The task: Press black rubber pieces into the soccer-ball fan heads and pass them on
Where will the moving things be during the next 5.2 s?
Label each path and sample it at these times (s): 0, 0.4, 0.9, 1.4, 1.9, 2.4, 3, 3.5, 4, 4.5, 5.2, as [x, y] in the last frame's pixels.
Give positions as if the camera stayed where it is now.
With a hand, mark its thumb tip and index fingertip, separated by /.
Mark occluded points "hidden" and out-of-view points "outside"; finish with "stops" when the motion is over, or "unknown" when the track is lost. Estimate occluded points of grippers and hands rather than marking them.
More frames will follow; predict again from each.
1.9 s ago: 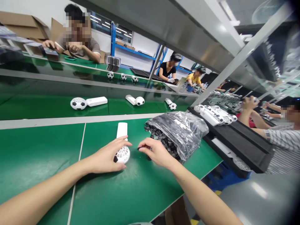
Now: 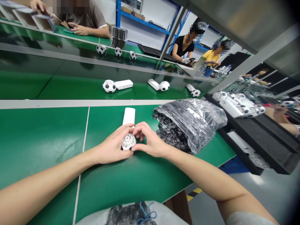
white soccer-ball handheld fan: [128, 133] [133, 131] [137, 127] [140, 124] [133, 147] [136, 146] [130, 150] [128, 148] [121, 148] [116, 147] [111, 142]
white soccer-ball handheld fan: [159, 86] [159, 86] [169, 81] [166, 83] [147, 113] stops
small black rubber piece: hidden hidden hidden hidden hidden hidden hidden hidden [140, 139] [120, 151] [111, 147]
right hand: [130, 151]/[134, 137] [132, 150]/[136, 135] [164, 84]/[170, 76] [166, 89]/[171, 83] [146, 123]/[154, 109] [156, 147]/[154, 145] [153, 144]/[151, 142] [155, 141]/[150, 138] [146, 145]/[139, 142] [122, 151]/[120, 153] [133, 146]/[134, 147]

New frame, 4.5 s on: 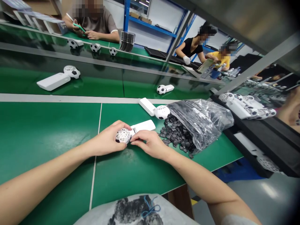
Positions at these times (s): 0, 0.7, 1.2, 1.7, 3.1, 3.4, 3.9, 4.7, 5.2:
white soccer-ball handheld fan: [132, 132] [130, 126] [133, 83] stops
white soccer-ball handheld fan: [155, 110] [155, 110] [157, 108] [136, 112] [132, 119] [134, 122] [137, 128] [137, 128] [137, 122]
small black rubber piece: [130, 141] [122, 137] hidden hidden hidden hidden hidden hidden hidden
small black rubber piece: hidden hidden hidden hidden [159, 129] [158, 129] [147, 133] [144, 134] [138, 129]
left hand: [125, 143]/[131, 132] [118, 137]/[126, 126] [151, 110]/[151, 95] [141, 117]/[142, 103] [143, 129]/[137, 111] [149, 128]/[149, 115] [149, 136]/[149, 119] [146, 135]/[147, 118] [135, 124]/[149, 119]
right hand: [132, 142]/[131, 143] [142, 137]/[143, 138] [167, 134]/[165, 135] [179, 132]/[174, 130] [161, 129]/[159, 130] [160, 129]/[160, 129] [148, 134]/[149, 134] [155, 128]/[155, 123] [157, 135]/[156, 133]

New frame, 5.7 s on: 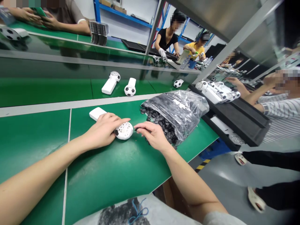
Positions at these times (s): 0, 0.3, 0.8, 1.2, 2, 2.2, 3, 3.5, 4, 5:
white soccer-ball handheld fan: [115, 126] [115, 126] [115, 126] [115, 126] [121, 126] [121, 126] [120, 126] [120, 124] [120, 124] [121, 129]
small black rubber piece: [135, 129] [129, 134] hidden hidden [118, 138] [117, 138] [114, 138] [114, 137] hidden hidden
small black rubber piece: hidden hidden hidden hidden hidden hidden [140, 129] [125, 136] [123, 137] [108, 138]
left hand: [114, 131]/[130, 120] [126, 144]/[129, 119] [128, 139]/[127, 123] [128, 138]/[129, 123] [124, 144]/[130, 126] [123, 144]/[130, 128] [119, 144]/[130, 128] [129, 142]/[129, 132] [125, 141]/[128, 125] [111, 141]/[123, 127]
right hand: [138, 129]/[134, 128] [135, 133]/[127, 136] [124, 135]/[125, 120] [124, 136]/[126, 123] [147, 130]/[146, 129] [149, 131]/[149, 128] [142, 127]/[139, 127] [126, 136]/[123, 135] [122, 137]/[126, 125] [141, 132]/[137, 133]

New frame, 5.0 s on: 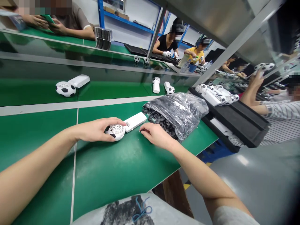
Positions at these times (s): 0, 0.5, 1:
small black rubber piece: [141, 131] [123, 134] [122, 133]
left hand: [116, 139]/[127, 126] [118, 139]/[124, 126] [122, 135]/[124, 128]
right hand: [143, 131]/[140, 132] [125, 136]/[125, 137] [123, 134]/[124, 133]

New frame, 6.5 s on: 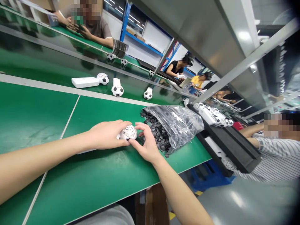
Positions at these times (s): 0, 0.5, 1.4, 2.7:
white soccer-ball handheld fan: [121, 136] [122, 135] [116, 129] [119, 129]
small black rubber piece: [128, 140] [129, 140] [117, 136] hidden
left hand: [130, 142]/[132, 126] [128, 140]/[130, 125] [128, 150]/[130, 124] [129, 146]/[132, 129]
right hand: [131, 140]/[134, 130] [136, 134]/[139, 126] [136, 137]/[132, 138] [138, 129]/[138, 124]

